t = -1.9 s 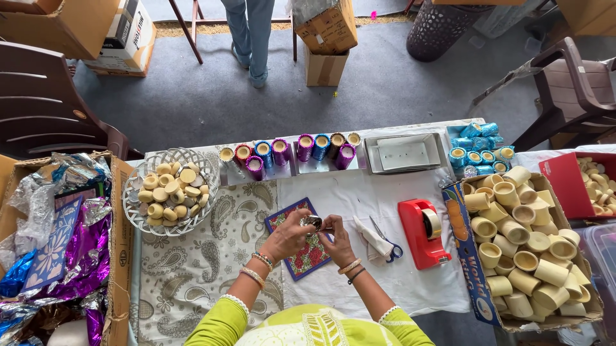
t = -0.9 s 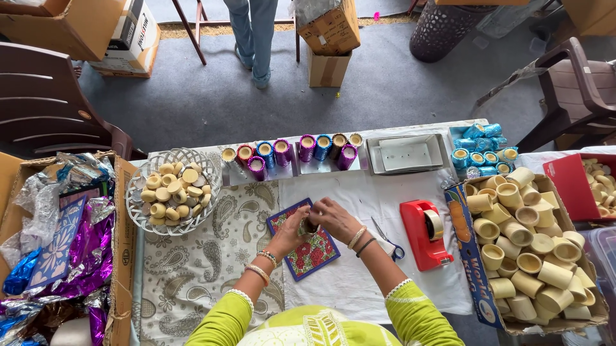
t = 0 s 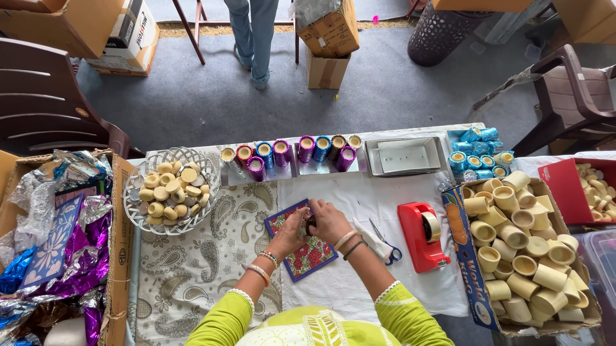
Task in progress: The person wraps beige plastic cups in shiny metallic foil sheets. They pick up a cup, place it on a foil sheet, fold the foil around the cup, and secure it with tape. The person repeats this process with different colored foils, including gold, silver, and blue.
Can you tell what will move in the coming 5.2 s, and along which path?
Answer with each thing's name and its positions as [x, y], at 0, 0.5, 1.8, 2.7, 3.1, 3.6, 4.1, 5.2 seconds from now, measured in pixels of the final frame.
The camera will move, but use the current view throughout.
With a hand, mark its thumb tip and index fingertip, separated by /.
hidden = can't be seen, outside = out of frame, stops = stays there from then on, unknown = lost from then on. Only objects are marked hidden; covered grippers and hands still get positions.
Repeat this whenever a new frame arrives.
left hand: [308, 237]/[307, 208] [303, 231]/[306, 205] [305, 230]/[306, 205] [307, 225]/[304, 204] [306, 221]/[301, 207] [304, 222]/[303, 210] [304, 221]/[307, 216] [304, 227]/[302, 221]
right hand: [309, 222]/[312, 205] [328, 209]/[319, 206] [326, 218]/[311, 215] [309, 217]/[307, 214] [313, 225]/[309, 214] [315, 227]/[310, 221] [314, 228]/[310, 223] [309, 212]/[309, 208]

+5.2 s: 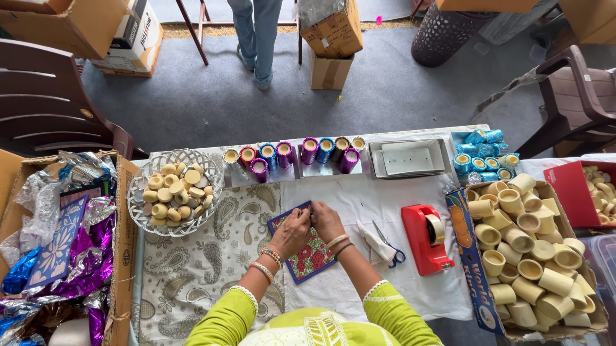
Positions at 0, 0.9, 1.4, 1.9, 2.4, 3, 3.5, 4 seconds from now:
left hand: [307, 229]/[306, 223] [304, 215]/[303, 211] [303, 212]/[304, 210] [297, 225]/[301, 224] [296, 224]/[298, 224] [304, 230]/[304, 218] [297, 224]/[299, 221] [305, 217]/[299, 210]
right hand: [312, 214]/[313, 209] [313, 215]/[312, 208] [312, 211]/[312, 208] [312, 212]/[312, 208] [316, 221]/[316, 214] [317, 225]/[313, 221] stops

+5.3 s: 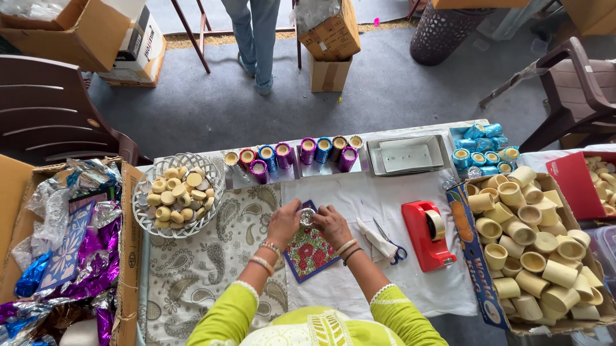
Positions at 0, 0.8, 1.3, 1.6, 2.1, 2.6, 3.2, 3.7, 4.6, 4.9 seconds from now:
left hand: [303, 214]/[299, 209] [294, 224]/[299, 222] [296, 226]/[299, 223] [307, 229]/[300, 226] [304, 229]/[300, 223] [305, 229]/[300, 224] [304, 229]/[303, 221] [296, 225]/[299, 214] [298, 225]/[301, 222] [296, 219]/[299, 211]
right hand: [314, 226]/[312, 222] [313, 224]/[311, 220] [313, 222]/[310, 220] [314, 225]/[310, 219] [313, 227]/[307, 216] [314, 226]/[310, 220] [308, 213]/[311, 209] [310, 214]/[311, 208] [311, 226]/[310, 221] [309, 234]/[306, 215]

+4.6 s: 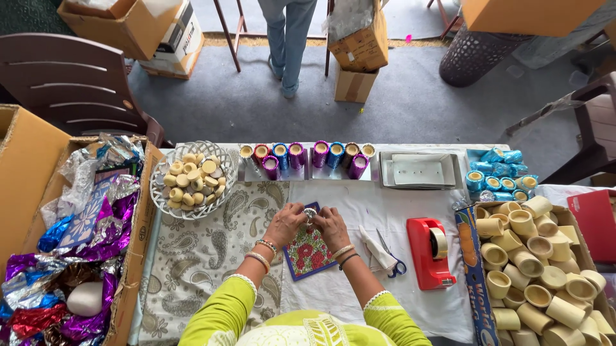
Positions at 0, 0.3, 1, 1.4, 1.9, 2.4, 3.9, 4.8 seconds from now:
left hand: [301, 222]/[304, 219] [299, 215]/[303, 208] [299, 225]/[302, 216] [304, 227]/[306, 217] [230, 177]/[233, 172] [210, 163]/[209, 157] [307, 223]/[308, 208] [307, 228]/[308, 213]

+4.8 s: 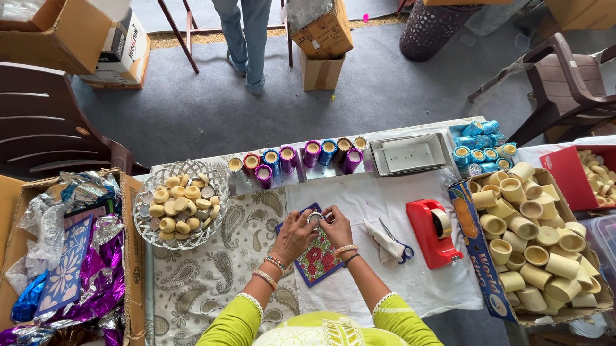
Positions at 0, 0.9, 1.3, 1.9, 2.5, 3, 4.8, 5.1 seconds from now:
dark foil-wrapped cup with silver rim: [315, 222] [314, 222] [314, 217] [287, 171] [284, 169] stops
small round cap: [315, 219] [314, 219] [312, 214] [283, 169] stops
left hand: [317, 235]/[315, 220] [283, 254]/[275, 234] [281, 258]/[276, 237] [281, 257]/[276, 240] [281, 257]/[276, 239] [280, 257]/[276, 240] outside outside
right hand: [320, 219]/[324, 214] [312, 235]/[321, 212] [310, 227]/[316, 208] [282, 180]/[289, 162] stops

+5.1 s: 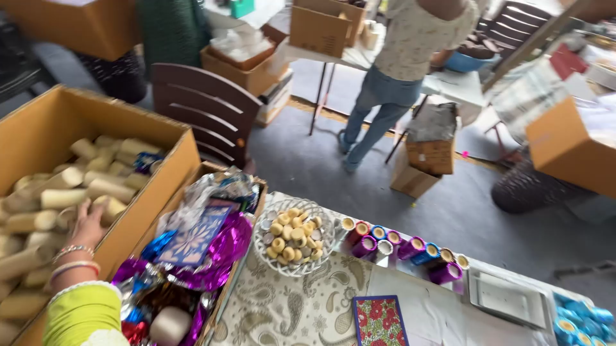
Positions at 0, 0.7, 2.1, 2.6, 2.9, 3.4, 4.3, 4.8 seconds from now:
tall beige cup: [109, 208] hidden outside outside [404, 330] [402, 329] [405, 324] [415, 337]
left hand: [102, 224]/[109, 200] [143, 188]/[135, 177] outside/[395, 327] outside/[418, 344] [415, 323]/[406, 304] [388, 297]/[376, 294] [390, 295]/[392, 300] [414, 313]/[410, 313]

